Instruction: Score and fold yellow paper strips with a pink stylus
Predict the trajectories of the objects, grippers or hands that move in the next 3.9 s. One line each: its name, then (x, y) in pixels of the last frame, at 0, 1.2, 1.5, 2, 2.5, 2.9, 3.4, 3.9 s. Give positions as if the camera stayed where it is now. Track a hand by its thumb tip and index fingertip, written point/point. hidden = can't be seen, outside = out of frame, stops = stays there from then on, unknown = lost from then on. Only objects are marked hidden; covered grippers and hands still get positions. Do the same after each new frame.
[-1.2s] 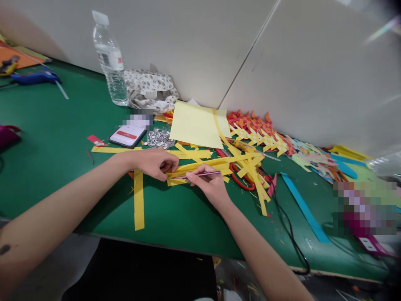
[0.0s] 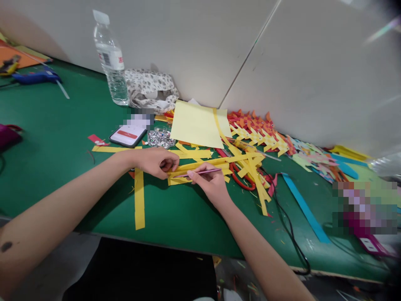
pink stylus: (197, 173) (199, 173) (197, 174) (200, 173) (217, 169) (207, 173) (204, 173) (202, 172)
left hand: (164, 176)/(171, 173) (164, 175)/(171, 173) (164, 176)/(170, 173) (164, 176)/(170, 173) (174, 176)/(170, 173) (175, 177)/(171, 173) (171, 178)/(171, 173) (170, 180)/(170, 173)
right hand: (188, 173)/(194, 175) (189, 172)/(194, 174) (187, 174)/(193, 176) (191, 172)/(196, 174) (207, 164)/(211, 168) (196, 173)/(203, 175) (193, 173)/(200, 176) (193, 173)/(198, 174)

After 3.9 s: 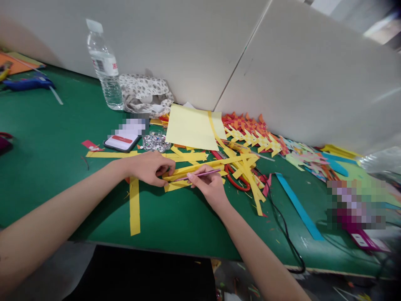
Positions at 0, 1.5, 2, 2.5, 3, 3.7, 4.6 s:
left hand: (165, 183)/(166, 177) (164, 182)/(165, 177) (169, 190)/(165, 177) (171, 196)/(166, 176) (171, 196)/(166, 176) (173, 194)/(165, 177) (174, 199)/(167, 177)

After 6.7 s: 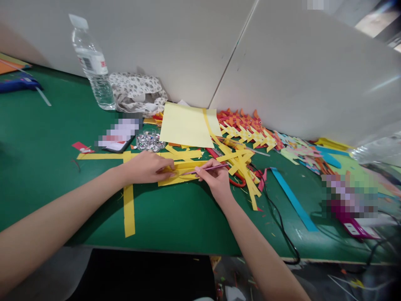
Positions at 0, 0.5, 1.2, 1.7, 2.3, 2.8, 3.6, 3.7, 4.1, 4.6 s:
pink stylus: (205, 170) (204, 172) (216, 167) (214, 169) (203, 170) (202, 170) (213, 169) (211, 169) (203, 170) (211, 169)
left hand: (173, 174)/(170, 171) (173, 173)/(169, 170) (163, 166)/(163, 165) (171, 172)/(170, 169) (166, 172)/(164, 174) stops
right hand: (195, 167)/(201, 172) (195, 170)/(201, 174) (208, 163)/(215, 168) (204, 165)/(210, 171) (194, 168)/(200, 172) (193, 167)/(199, 171) (205, 165)/(211, 170) (203, 165)/(209, 170) (195, 168)/(200, 171) (204, 165)/(209, 170)

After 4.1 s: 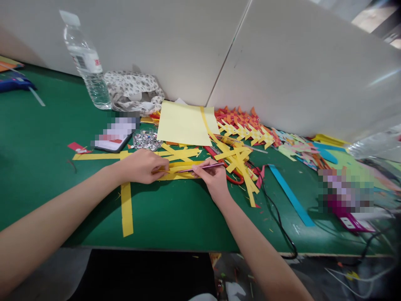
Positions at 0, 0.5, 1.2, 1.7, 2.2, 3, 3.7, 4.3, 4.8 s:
pink stylus: (201, 168) (209, 167) (206, 169) (201, 169) (205, 169) (213, 168) (217, 168) (234, 168) (241, 167)
left hand: (161, 172)/(163, 174) (162, 172)/(162, 174) (161, 169)/(160, 168) (165, 173)/(170, 172) stops
right hand: (192, 166)/(197, 169) (202, 163)/(207, 168) (197, 165)/(203, 170) (192, 167)/(197, 169) (197, 166)/(202, 169) (205, 165)/(210, 169) (211, 165)/(215, 169) (227, 163)/(232, 169) (231, 162)/(235, 170)

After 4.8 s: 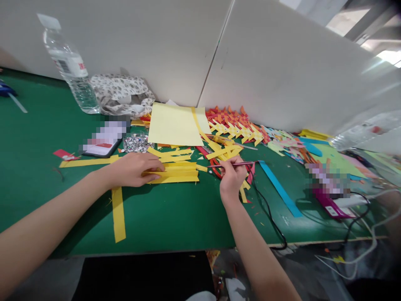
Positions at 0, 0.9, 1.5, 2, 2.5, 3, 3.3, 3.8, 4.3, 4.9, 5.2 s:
pink stylus: (231, 165) (208, 169) (210, 168) (212, 169) (220, 168) (208, 168) (201, 169) (207, 169) (220, 167) (207, 167) (196, 170)
right hand: (221, 160)/(225, 167) (201, 165)/(206, 171) (204, 164)/(209, 170) (208, 165)/(213, 170) (215, 164)/(219, 170) (202, 164)/(206, 169) (194, 166)/(199, 171) (201, 165)/(205, 170) (214, 164)/(218, 170) (201, 164)/(206, 169) (189, 168)/(194, 171)

